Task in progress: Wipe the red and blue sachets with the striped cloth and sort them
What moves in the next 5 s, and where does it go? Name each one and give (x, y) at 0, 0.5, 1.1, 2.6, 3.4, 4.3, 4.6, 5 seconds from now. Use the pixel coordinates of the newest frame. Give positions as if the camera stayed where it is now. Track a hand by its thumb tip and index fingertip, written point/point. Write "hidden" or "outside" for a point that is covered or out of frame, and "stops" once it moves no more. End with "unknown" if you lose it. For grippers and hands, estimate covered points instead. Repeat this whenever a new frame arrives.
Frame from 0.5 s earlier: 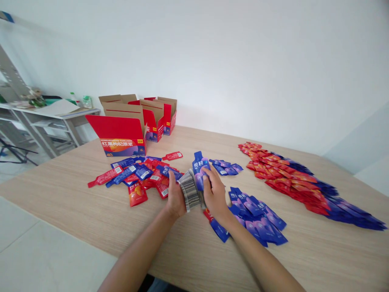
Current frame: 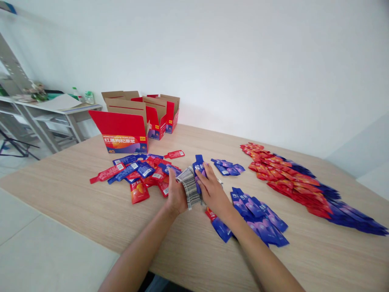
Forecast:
striped cloth: (190, 187) (185, 183) (188, 185) (199, 177) (196, 198) (191, 179) (196, 183) (188, 179)
blue sachet: (200, 174) (196, 175) (198, 185) (185, 178) (200, 176) (165, 168) stops
red sachet: (210, 214) (210, 214) (210, 214) (210, 214) (210, 214) (211, 217) (210, 217) (223, 193)
left hand: (171, 169)/(200, 166) (167, 167)/(195, 164) (169, 169)/(198, 166) (168, 167)/(187, 165) (204, 184)/(202, 179) (178, 167)/(186, 168) (183, 171)/(191, 172) (172, 167)/(186, 165)
right hand: (200, 182)/(193, 171) (199, 186)/(189, 174) (187, 203)/(194, 172) (177, 207)/(179, 181) (195, 195)/(202, 167) (211, 225)/(209, 208) (214, 220)/(210, 212) (218, 185)/(223, 186)

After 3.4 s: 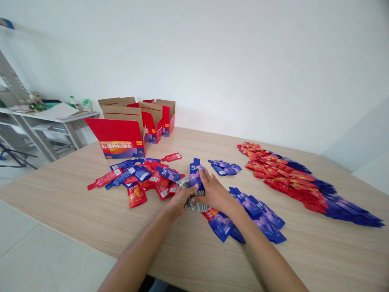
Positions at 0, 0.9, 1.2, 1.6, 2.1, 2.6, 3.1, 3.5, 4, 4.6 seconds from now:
striped cloth: (193, 200) (187, 181) (193, 184) (184, 181) (197, 199) (190, 193) (192, 194) (194, 197) (183, 188) (196, 207)
blue sachet: (196, 177) (162, 171) stops
red sachet: (210, 214) (208, 217) (208, 217) (219, 192) (204, 184) (189, 176) (193, 171) (192, 171) (190, 181) (192, 178)
left hand: (200, 185)/(199, 180) (175, 170)/(182, 170) (180, 173)/(187, 173) (169, 170)/(182, 167) (187, 177)/(205, 180) (172, 172)/(195, 171) (175, 173)/(198, 173) (176, 174)/(201, 175) (163, 171)/(189, 168) (182, 176)/(204, 176)
right hand: (192, 196)/(198, 168) (210, 225)/(207, 209) (212, 221)/(208, 213) (214, 185)/(220, 187) (206, 171)/(207, 172) (195, 182)/(191, 173) (198, 179)/(195, 170) (198, 180)/(194, 171) (185, 202)/(187, 176) (186, 192)/(187, 171)

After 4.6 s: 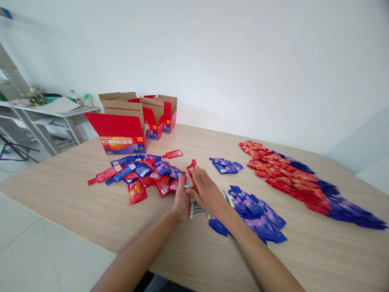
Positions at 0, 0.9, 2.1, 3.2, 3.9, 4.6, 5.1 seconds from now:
striped cloth: (196, 205) (187, 192) (192, 193) (181, 182) (184, 174) (195, 197) (201, 178)
red sachet: (194, 176) (191, 176) (200, 174) (192, 185) (190, 191) (196, 183) (180, 184)
left hand: (183, 174)/(205, 174) (172, 169)/(194, 169) (177, 170)/(202, 170) (161, 166)/(188, 163) (158, 169)/(186, 162) (182, 174)/(206, 174) (166, 170)/(186, 172)
right hand: (186, 190)/(188, 169) (197, 180)/(192, 168) (198, 178)/(193, 168) (185, 206)/(184, 174) (183, 214)/(181, 181) (192, 204)/(196, 172) (183, 217)/(178, 185)

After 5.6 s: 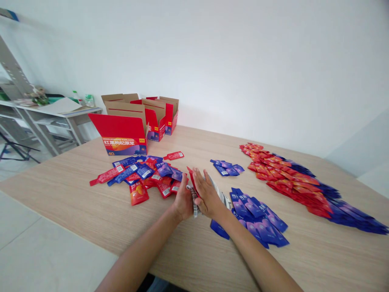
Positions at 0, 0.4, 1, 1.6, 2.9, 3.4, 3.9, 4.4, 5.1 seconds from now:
striped cloth: (196, 201) (197, 196) (193, 192) (192, 194) (188, 178) (189, 180) (213, 218) (197, 199) (187, 187)
red sachet: (193, 181) (193, 179) (203, 174) (195, 178) hidden (184, 161) stops
blue sachet: (219, 229) (219, 229) (219, 229) (219, 229) (220, 221) (221, 214) (218, 198) (202, 176) (200, 180)
left hand: (186, 175)/(207, 176) (182, 174)/(204, 175) (173, 172)/(198, 171) (183, 173)/(200, 177) (173, 168)/(184, 170) (172, 168)/(188, 168) (203, 186)/(218, 193) (187, 174)/(206, 178) (170, 169)/(195, 168)
right hand: (195, 204)/(194, 174) (193, 199)/(195, 172) (215, 178)/(204, 165) (198, 185)/(194, 173) (217, 218)/(215, 197) (210, 200)/(208, 196) (211, 177)/(210, 172) (199, 180)/(196, 170) (199, 182)/(192, 175)

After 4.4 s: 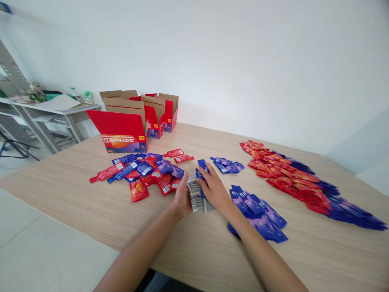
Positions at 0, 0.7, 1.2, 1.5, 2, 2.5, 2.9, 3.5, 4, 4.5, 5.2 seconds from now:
striped cloth: (197, 196) (187, 184) (203, 200) (192, 193) (191, 179) (199, 200) (192, 173) (186, 187) (197, 195) (187, 187) (198, 201)
blue sachet: (202, 173) (200, 178) (209, 176) (199, 175) (186, 174) (194, 171) (180, 180) (198, 170) (206, 166) (198, 171) (195, 167)
left hand: (187, 172)/(206, 176) (170, 166)/(195, 165) (187, 172)/(210, 175) (176, 170)/(203, 171) (164, 169)/(187, 164) (183, 174)/(206, 176) (163, 167)/(182, 168) (172, 166)/(196, 166) (182, 170)/(207, 173) (168, 165)/(195, 165) (185, 174)/(206, 174)
right hand: (199, 177)/(196, 167) (199, 180)/(192, 172) (210, 171)/(205, 164) (191, 189)/(192, 172) (185, 193)/(182, 175) (194, 184)/(192, 166) (186, 193)/(177, 179) (196, 181)/(195, 172) (202, 175)/(202, 165) (196, 180)/(193, 172) (192, 185)/(191, 167)

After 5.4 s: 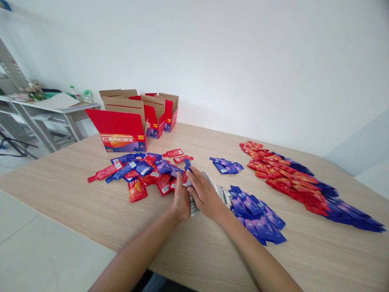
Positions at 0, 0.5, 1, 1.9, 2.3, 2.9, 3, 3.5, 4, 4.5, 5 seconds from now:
striped cloth: (194, 201) (185, 187) (185, 185) (197, 203) (191, 179) (193, 179) (191, 177) (199, 186) (201, 197) (189, 188) (187, 185)
blue sachet: (188, 172) (189, 178) (188, 181) (198, 172) (176, 165) (175, 167) (173, 166) (178, 157) stops
blue sachet: hidden (240, 202) (240, 202) (240, 202) (240, 202) (242, 204) (242, 204) (245, 196) (212, 178) (182, 175) (184, 176)
left hand: (181, 173)/(202, 172) (170, 168)/(191, 168) (167, 167)/(191, 168) (196, 177)/(204, 183) (183, 169)/(185, 167) (185, 171)/(186, 168) (182, 169)/(185, 167) (186, 172)/(198, 175) (188, 175)/(209, 177) (172, 169)/(193, 166) (165, 168)/(191, 164)
right hand: (189, 188)/(185, 170) (187, 198)/(183, 180) (188, 201)/(183, 182) (191, 187)/(197, 165) (222, 181)/(226, 177) (234, 202)/(234, 192) (234, 202)/(233, 192) (238, 180)/(235, 181) (205, 173)/(206, 167) (183, 195)/(183, 174) (187, 191)/(186, 175)

